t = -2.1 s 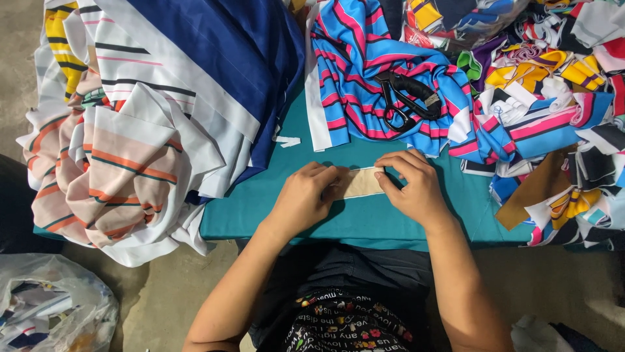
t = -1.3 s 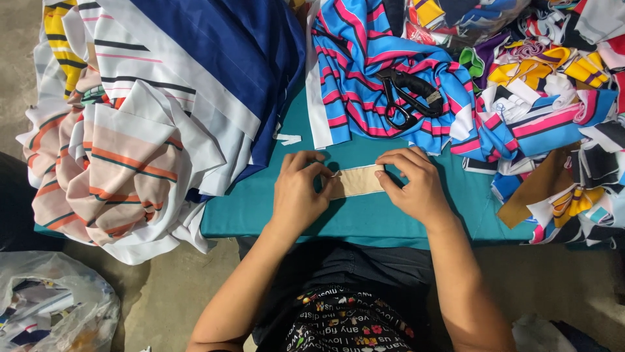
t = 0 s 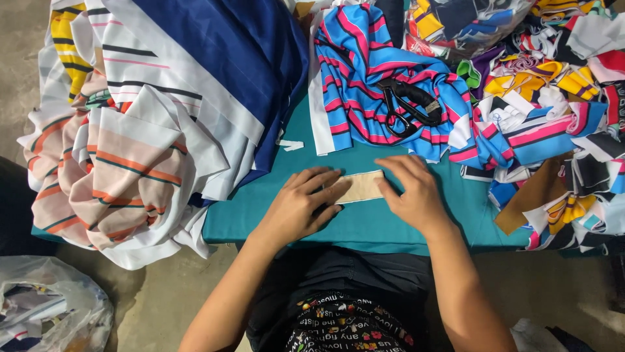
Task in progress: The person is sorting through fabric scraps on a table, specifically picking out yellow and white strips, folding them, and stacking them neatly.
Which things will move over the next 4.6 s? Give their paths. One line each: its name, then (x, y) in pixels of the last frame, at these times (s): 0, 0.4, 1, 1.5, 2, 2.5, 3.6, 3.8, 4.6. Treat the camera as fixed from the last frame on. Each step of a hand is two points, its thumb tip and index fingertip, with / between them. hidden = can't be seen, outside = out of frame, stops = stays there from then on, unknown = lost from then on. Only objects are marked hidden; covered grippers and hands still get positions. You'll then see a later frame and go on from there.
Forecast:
pale yellow and white fabric strip: (357, 188) (355, 187) (360, 185) (340, 192) (348, 192) (346, 198) (345, 180) (361, 163) (359, 145)
left hand: (342, 205)/(343, 191) (339, 208)/(347, 193) (341, 223)/(347, 200) (328, 209)/(327, 209) (366, 168)/(368, 166) (377, 189)/(379, 189) (354, 191)/(355, 176) (357, 173)/(358, 161) (353, 143)/(356, 142)
right hand: (377, 176)/(374, 164) (383, 185)/(392, 185) (386, 174)/(388, 173) (343, 190)/(341, 194) (321, 230)/(323, 245) (369, 192)/(361, 205) (362, 177)/(364, 177) (363, 166)/(368, 157) (370, 145)/(367, 143)

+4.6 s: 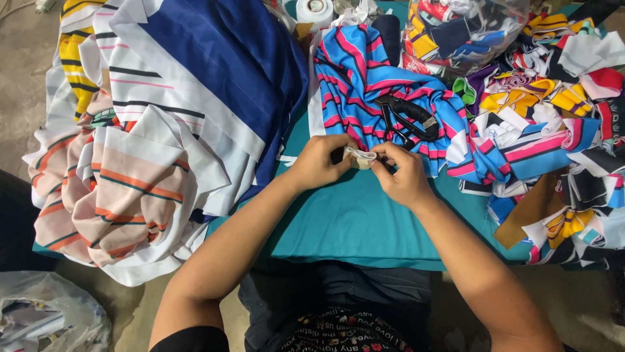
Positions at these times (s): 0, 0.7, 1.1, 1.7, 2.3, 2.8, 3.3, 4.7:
left hand: (354, 156)/(357, 154) (353, 156)/(360, 150) (349, 146)/(360, 145) (359, 153)/(361, 142) (372, 169)/(371, 149) (364, 159)/(366, 152) (367, 160)/(367, 154) (363, 153)/(366, 144)
right hand: (371, 157)/(368, 156) (371, 155)/(369, 155) (368, 161)/(369, 153) (365, 170)/(365, 161) (367, 162)/(370, 155) (367, 159)/(369, 150) (362, 170)/(364, 164) (361, 168)/(369, 156)

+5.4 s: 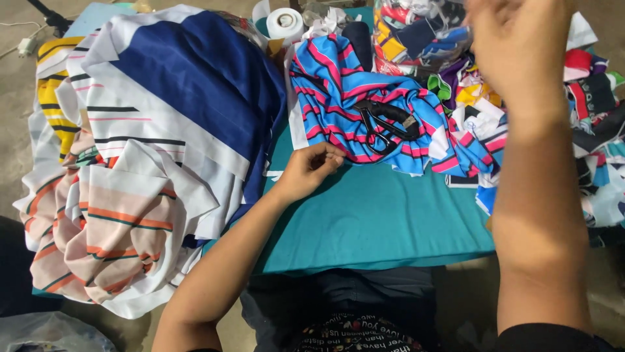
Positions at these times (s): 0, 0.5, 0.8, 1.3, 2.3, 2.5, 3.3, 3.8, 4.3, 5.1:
right hand: outside (378, 164)/(365, 145) (381, 155)/(368, 147) (378, 169)/(366, 172) (374, 167)/(360, 171) (374, 167)/(360, 171) (371, 170)/(356, 174) (367, 162)/(349, 160) (366, 162)/(355, 163) (366, 163)/(354, 164)

